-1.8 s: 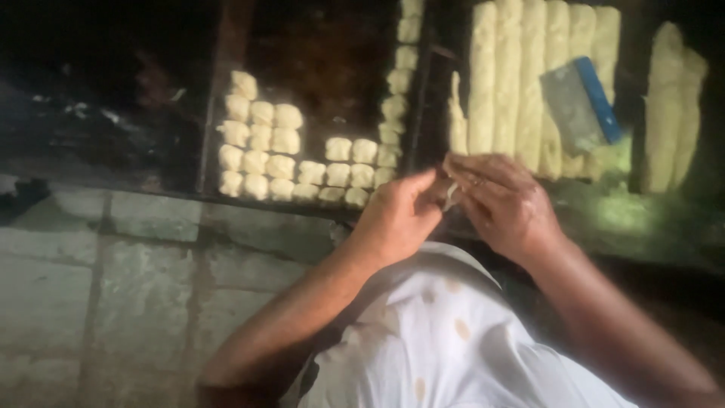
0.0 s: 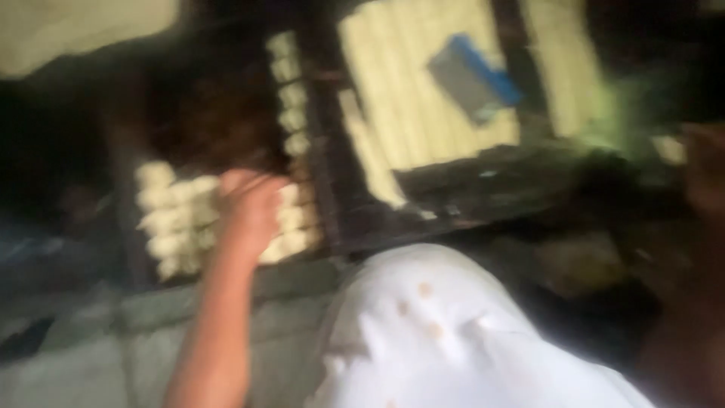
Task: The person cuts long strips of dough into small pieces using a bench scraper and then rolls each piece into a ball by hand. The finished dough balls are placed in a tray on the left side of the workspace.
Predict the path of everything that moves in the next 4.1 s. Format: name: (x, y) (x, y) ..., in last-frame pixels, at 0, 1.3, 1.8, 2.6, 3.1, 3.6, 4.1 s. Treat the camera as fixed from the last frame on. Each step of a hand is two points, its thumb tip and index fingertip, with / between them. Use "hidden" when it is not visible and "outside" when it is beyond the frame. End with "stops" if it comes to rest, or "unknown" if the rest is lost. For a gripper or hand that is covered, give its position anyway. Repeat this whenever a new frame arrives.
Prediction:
small dough piece: (256, 195) (233, 221) stops
small dough piece: (669, 148) (439, 212) (446, 221) (353, 219) (286, 186) (296, 184) (287, 178)
left hand: (273, 198)/(282, 184) (438, 218)/(436, 209) (437, 238)/(440, 207) (328, 234)/(303, 196) (263, 205)/(258, 186) (287, 183)/(291, 172) (281, 177)/(286, 163)
right hand: (715, 153)/(703, 149) (455, 222)/(454, 209) (429, 225)/(440, 202) (353, 225)/(340, 209) (342, 160)/(327, 148) (511, 180)/(508, 170) (616, 187)/(610, 167)

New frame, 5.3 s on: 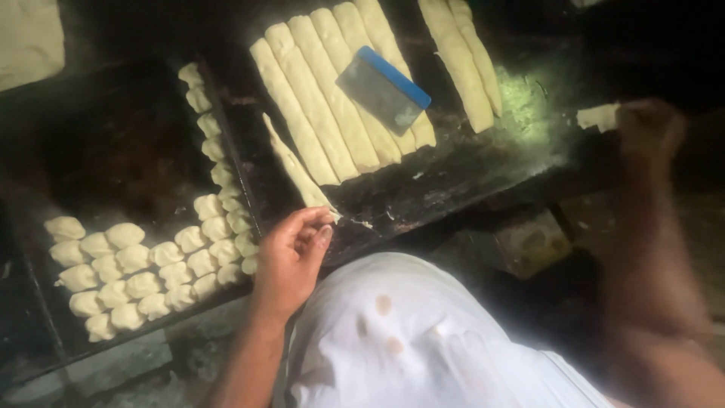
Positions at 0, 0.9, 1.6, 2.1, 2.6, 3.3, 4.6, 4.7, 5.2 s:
blue-handled bench scraper: (383, 91) (383, 91) (383, 91) (383, 91) (383, 91) (383, 91) (361, 89) (365, 95) (333, 53)
long dough strip: (395, 57) (395, 57) (395, 57) (395, 57) (395, 57) (395, 57) (395, 57) (395, 57) (387, 74)
small dough piece: (600, 117) (491, 172) (331, 234) (335, 233) (307, 234) (235, 261) hidden hidden (201, 207)
left hand: (330, 232)/(329, 211) (388, 240)/(381, 211) (316, 232)/(326, 221) (321, 253)/(311, 250) (313, 250)/(315, 224) (211, 289)/(171, 257) (189, 234)/(164, 200) (192, 246)/(165, 217) (309, 222)/(297, 202)
right hand: (620, 115)/(621, 113) (512, 161)/(516, 150) (339, 255)/(330, 243) (349, 225)/(340, 212) (321, 259)/(313, 251) (235, 255)/(224, 239) (355, 102)/(368, 52) (354, 84)/(370, 41) (369, 24)/outside

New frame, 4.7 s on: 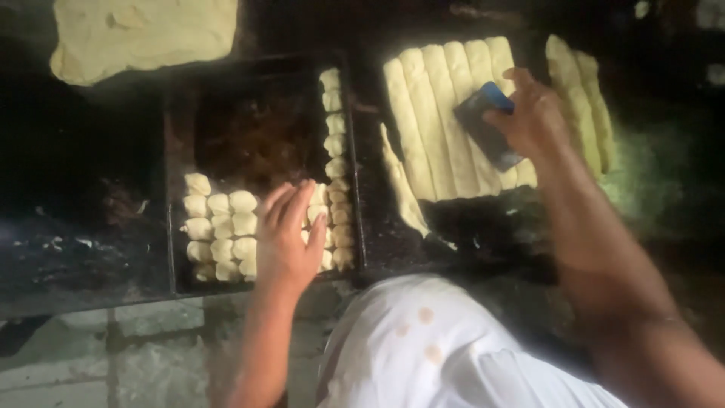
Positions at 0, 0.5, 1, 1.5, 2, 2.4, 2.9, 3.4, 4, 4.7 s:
blue-handled bench scraper: (489, 125) (468, 82) (468, 82) (468, 82) (468, 82) (468, 82) (468, 82) (468, 82) (468, 82) (575, 230)
long dough strip: (505, 70) (512, 111) (670, 274) (714, 220) (719, 218) (675, 210) (658, 203) (648, 201) (634, 205) (634, 205)
left hand: (322, 219)/(311, 187) (434, 225)/(429, 203) (551, 217)/(582, 193) (635, 225)/(629, 237) (635, 224)/(629, 236) (593, 218)/(587, 222) (559, 211)/(555, 204) (536, 213)/(531, 205) (427, 214)/(425, 199) (480, 231)/(475, 218)
right hand: (485, 113)/(511, 78) (508, 63)/(513, 41) outside outside outside (661, 226)/(667, 207) (590, 230)/(595, 211) (545, 242)/(545, 218) (518, 133)/(532, 115) (576, 214)/(594, 188)

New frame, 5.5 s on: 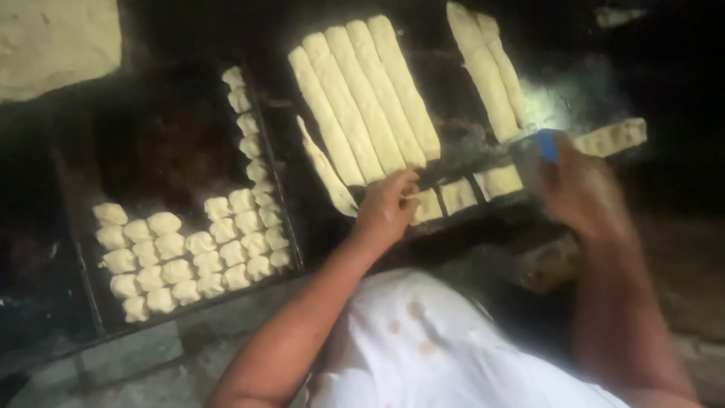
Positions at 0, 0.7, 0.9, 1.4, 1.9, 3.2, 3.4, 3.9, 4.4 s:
blue-handled bench scraper: (537, 170) (675, 100) (669, 100) (435, 87) (376, 108) stops
small dough piece: (426, 206) (417, 212) (418, 216) (435, 215) (410, 192) (372, 212) (385, 226) (342, 205) (332, 190)
left hand: (414, 200)/(415, 174) (419, 203)/(416, 183) (422, 205)/(417, 183) (451, 221)/(456, 201) (408, 221)/(396, 197) (347, 245)/(333, 222) (372, 245)/(370, 221) (336, 220)/(333, 199) (328, 206)/(318, 188)
right hand: (532, 166)/(536, 145) (687, 105)/(700, 98) (694, 86)/(710, 71) (496, 77)/(510, 26) (435, 219)/(432, 201) (373, 213)/(367, 200) (378, 217)/(374, 204) (392, 230)/(373, 221) (366, 239)/(363, 229)

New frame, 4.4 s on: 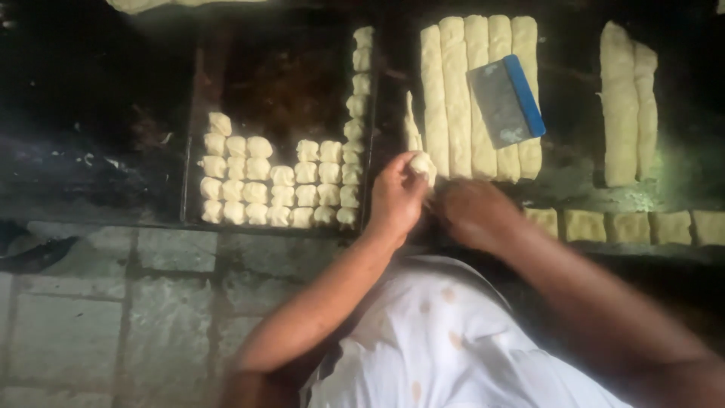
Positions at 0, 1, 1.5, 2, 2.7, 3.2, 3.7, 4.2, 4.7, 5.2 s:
small dough piece: (421, 167) (378, 193) (304, 157) (320, 156) (300, 152) (287, 150) stops
small dough piece: (543, 226) (543, 226) (543, 226) (543, 226) (543, 226) (539, 229) (394, 142) (423, 150) (456, 179) (480, 197)
left hand: (425, 174)/(422, 154) (364, 208)/(373, 204) (257, 176)/(243, 152) (303, 163)/(308, 160) (313, 157)/(318, 144) (444, 207)/(445, 189) (400, 151)/(395, 141) (421, 158)/(415, 149) (458, 193)/(458, 185) (463, 196)/(468, 186)
right hand: (444, 219)/(445, 210) (369, 190)/(359, 177) (301, 151)/(300, 144) (397, 134)/(391, 127) (584, 193)/(583, 185) (547, 239)/(554, 229) (414, 201)/(413, 180) (444, 218)/(438, 207) (466, 183)/(472, 169) (483, 200)/(485, 187)

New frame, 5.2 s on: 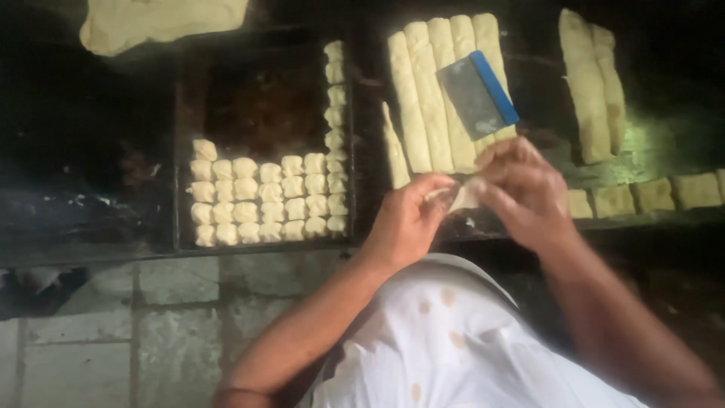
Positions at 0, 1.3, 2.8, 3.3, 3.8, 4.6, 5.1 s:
small dough piece: (464, 195) (394, 195) (323, 135) (317, 139) (312, 142) stops
small dough piece: (579, 204) (579, 204) (579, 204) (563, 206) (389, 185) (444, 186) (431, 198)
left hand: (447, 196)/(451, 185) (389, 202)/(382, 178) (325, 126)/(325, 125) (361, 148)/(355, 129) (390, 196)/(395, 190) (438, 195)/(443, 183) (423, 188)/(438, 185)
right hand: (468, 197)/(467, 185) (406, 197)/(392, 174) (564, 180)/(564, 177) (571, 210)/(580, 194) (417, 196)/(417, 185) (449, 183)/(450, 165) (438, 216)/(440, 198)

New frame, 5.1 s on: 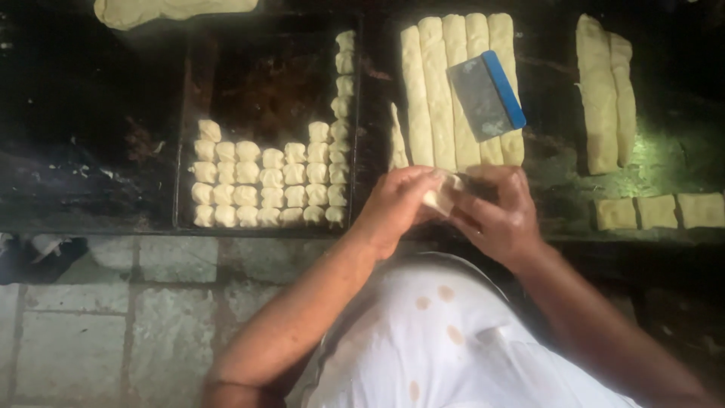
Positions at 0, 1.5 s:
small dough piece: (442, 193) (316, 190)
left hand: (435, 181)/(450, 180) (360, 197)/(368, 182)
right hand: (448, 211)/(453, 192) (371, 201)/(370, 183)

